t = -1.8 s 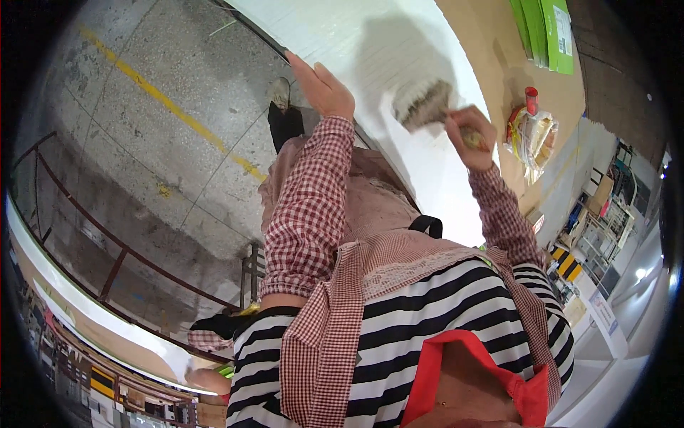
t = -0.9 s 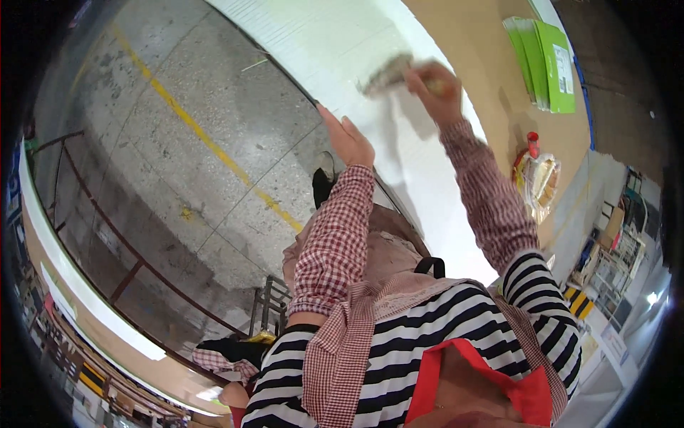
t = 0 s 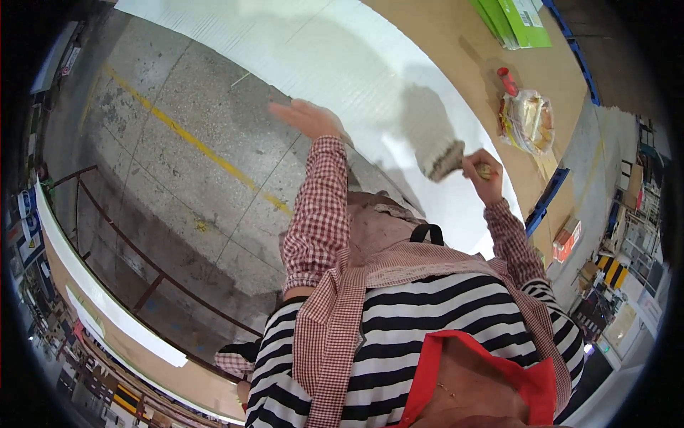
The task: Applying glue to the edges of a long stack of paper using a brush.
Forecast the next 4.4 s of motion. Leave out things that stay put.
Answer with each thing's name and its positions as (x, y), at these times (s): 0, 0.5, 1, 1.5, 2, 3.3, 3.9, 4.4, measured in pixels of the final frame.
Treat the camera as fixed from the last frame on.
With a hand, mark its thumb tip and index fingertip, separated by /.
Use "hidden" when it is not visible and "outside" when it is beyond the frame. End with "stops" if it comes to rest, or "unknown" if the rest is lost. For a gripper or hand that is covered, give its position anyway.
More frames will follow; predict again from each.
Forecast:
wide glue brush with red-tipped handle: (454, 160) (430, 44) (400, 54) (408, 61) (418, 76) (402, 45) (384, 32) (349, 11)
left hand: (293, 101)/(273, 106) (305, 104)/(286, 101) (307, 103)/(286, 101) (307, 102)/(288, 100) (306, 104)/(286, 101) (307, 106)/(288, 106) unknown
right hand: (465, 161)/(469, 165) (473, 44)/(458, 44) (408, 48)/(411, 53) (417, 59)/(420, 62) (431, 74)/(431, 76) (420, 44)/(422, 50) (398, 22)/(401, 29) (366, 1)/(371, 7)

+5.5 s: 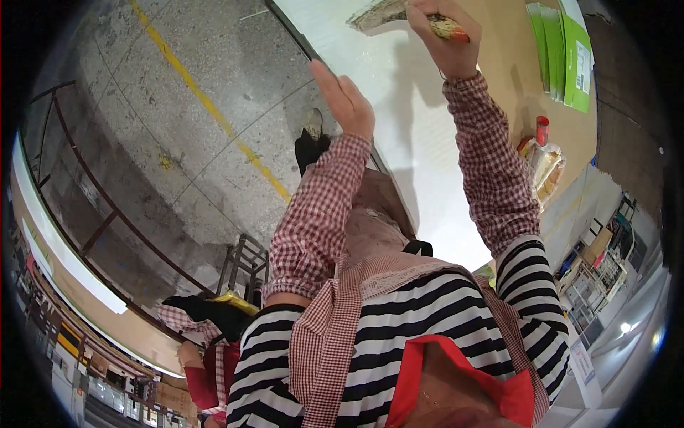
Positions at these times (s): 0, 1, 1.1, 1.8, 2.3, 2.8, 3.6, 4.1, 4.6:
wide glue brush with red-tipped handle: (398, 11) (443, 116) (436, 102) (504, 157) (449, 155) (451, 169) (488, 175) (485, 192) (486, 171)
left hand: (345, 83)/(320, 67) (361, 107)/(339, 87) (362, 106)/(340, 87) (384, 144)/(361, 127) (383, 143)/(361, 124) (383, 142)/(360, 123) (377, 145)/(353, 128) unknown
right hand: (418, 23)/(423, 24) (457, 132)/(460, 134) (446, 121)/(449, 122) (531, 184)/(524, 171) (456, 169)/(461, 167) (460, 183)/(462, 183) (499, 179)/(497, 180) (495, 191)/(493, 190) (498, 176)/(499, 178)

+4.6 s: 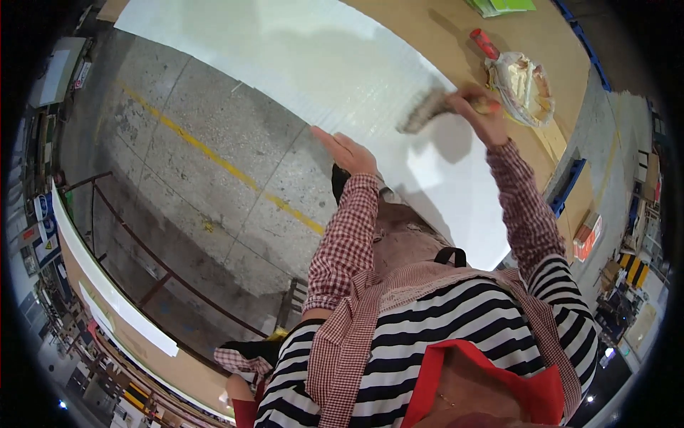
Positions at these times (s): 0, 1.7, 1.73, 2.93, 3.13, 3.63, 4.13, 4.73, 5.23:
wide glue brush with red-tipped handle: (438, 105) (464, 71) (452, 65) (350, 23) (362, 37) (374, 44) (544, 86) (543, 98) (549, 95)
left hand: (338, 134)/(315, 130) (285, 103)/(268, 101) (285, 103)/(269, 100) (288, 106)/(272, 105) (288, 103)/(272, 103) (293, 106)/(278, 103) (266, 110)/(247, 112) (275, 107)/(263, 105) (273, 107)/(261, 105)
right hand: (452, 102)/(458, 105) (497, 72)/(482, 67) (489, 66)/(474, 64) (359, 15)/(363, 21) (367, 30)/(374, 35) (381, 39)/(389, 42) (571, 99)/(570, 97) (553, 90)/(556, 90) (564, 92)/(566, 95)

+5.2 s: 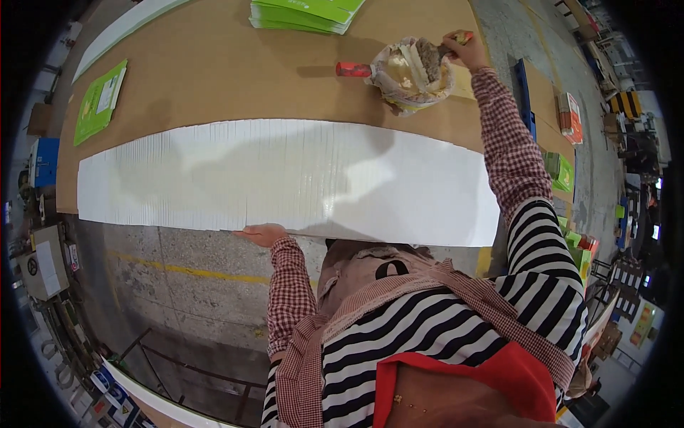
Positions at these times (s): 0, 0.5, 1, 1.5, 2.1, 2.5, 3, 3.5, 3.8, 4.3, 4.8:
wide glue brush with red-tipped handle: (434, 55) (425, 53) (450, 71) (381, 172) (463, 186) (405, 168) (441, 170) (464, 195) (420, 166) (480, 182) (374, 155)
left hand: (243, 230)/(234, 232) (243, 230)/(232, 234) (249, 235)/(241, 239) (357, 224)/(336, 230) (352, 227)/(330, 232) unknown
right hand: (442, 40)/(446, 40) (443, 35)/(440, 31) (483, 61)/(472, 61) (393, 169)/(393, 164) (468, 181)/(470, 180) (413, 164)/(416, 162) (450, 166)/(451, 164) (470, 194)/(474, 192) (426, 161)/(429, 160) (487, 173)/(488, 174) (385, 144)/(385, 142)

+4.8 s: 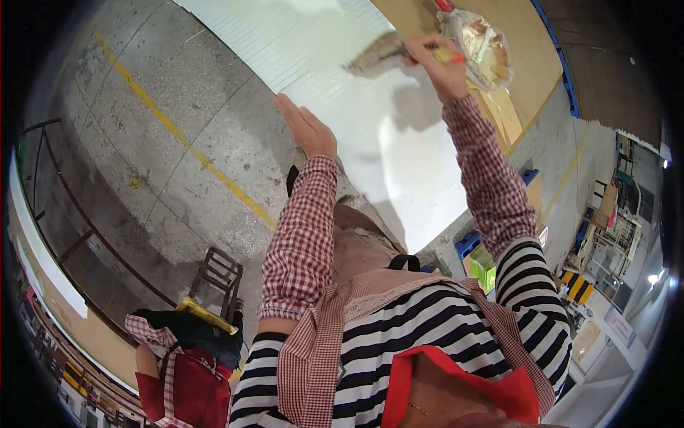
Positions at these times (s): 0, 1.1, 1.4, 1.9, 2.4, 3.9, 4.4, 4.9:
wide glue brush with red-tipped handle: (391, 49) (427, 90) (421, 106) (396, 54) (400, 54) (363, 71) (378, 99) (386, 119)
right hand: (412, 48)/(412, 49) (442, 88)/(442, 89) (435, 99)/(436, 103) (412, 48)/(412, 52) (408, 38)/(410, 41) (368, 69)/(373, 67) (391, 103)/(393, 101) (397, 123)/(400, 119)

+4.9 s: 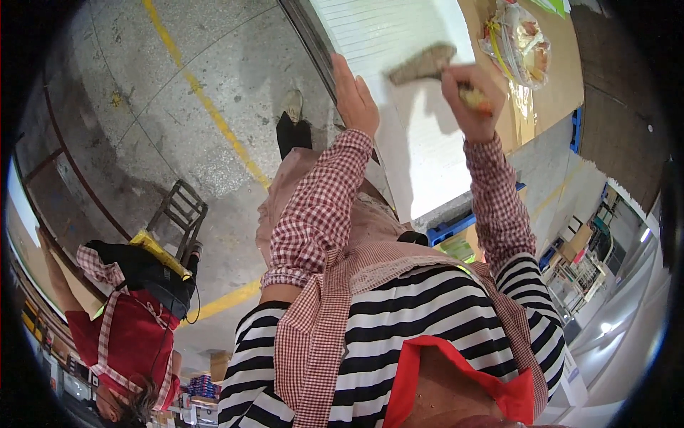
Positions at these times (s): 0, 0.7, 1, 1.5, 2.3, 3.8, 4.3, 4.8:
wide glue brush with red-tipped handle: (435, 67) (429, 73) (446, 125) (453, 150) (432, 67) (506, 100) (485, 79) (470, 111)
left hand: (360, 78)/(339, 56) (359, 73)/(338, 51) (355, 71)/(334, 50) (351, 67)/(331, 46) (353, 73)/(334, 52) (342, 69)/(317, 53) (375, 181)/(375, 177) (374, 181)/(379, 173)
right hand: (445, 75)/(451, 72) (439, 89)/(444, 87) (453, 135)/(457, 136) (455, 160)/(459, 160) (438, 69)/(443, 71) (533, 122)/(526, 112) (507, 83)/(500, 81) (482, 106)/(478, 105)

